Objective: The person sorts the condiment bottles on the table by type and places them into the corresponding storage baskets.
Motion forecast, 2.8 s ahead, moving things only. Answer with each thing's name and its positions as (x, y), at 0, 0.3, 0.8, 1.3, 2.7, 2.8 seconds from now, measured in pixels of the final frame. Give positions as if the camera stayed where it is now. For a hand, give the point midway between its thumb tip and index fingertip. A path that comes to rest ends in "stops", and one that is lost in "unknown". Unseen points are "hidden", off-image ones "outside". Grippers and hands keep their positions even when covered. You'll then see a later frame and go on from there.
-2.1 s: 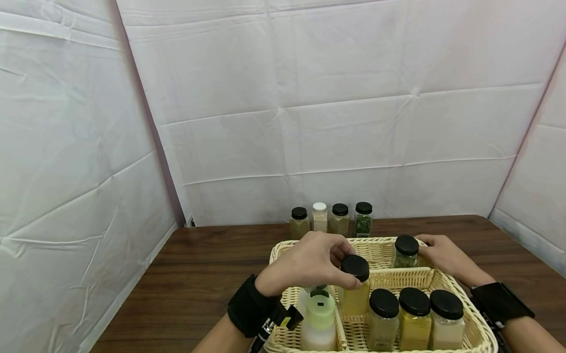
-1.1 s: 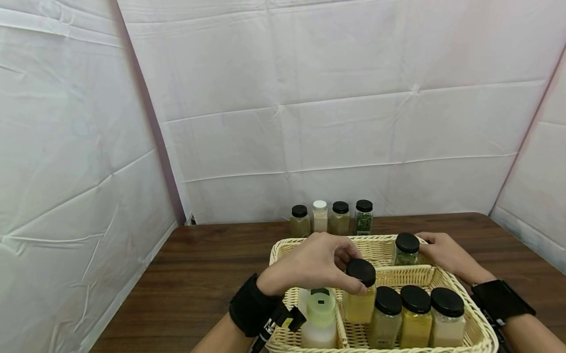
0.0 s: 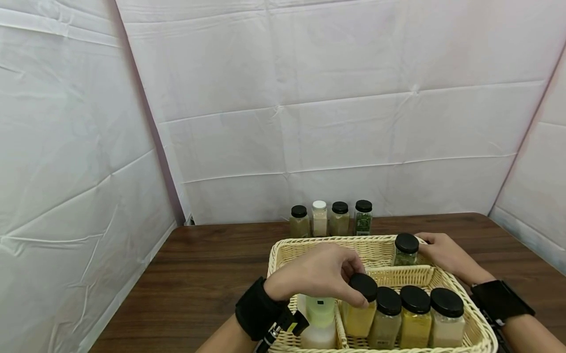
black-lidded jar of yellow powder: (359, 307) (359, 310) (359, 317) stops
left hand: (363, 288) (363, 293) (363, 298) (363, 300) (357, 262) unknown

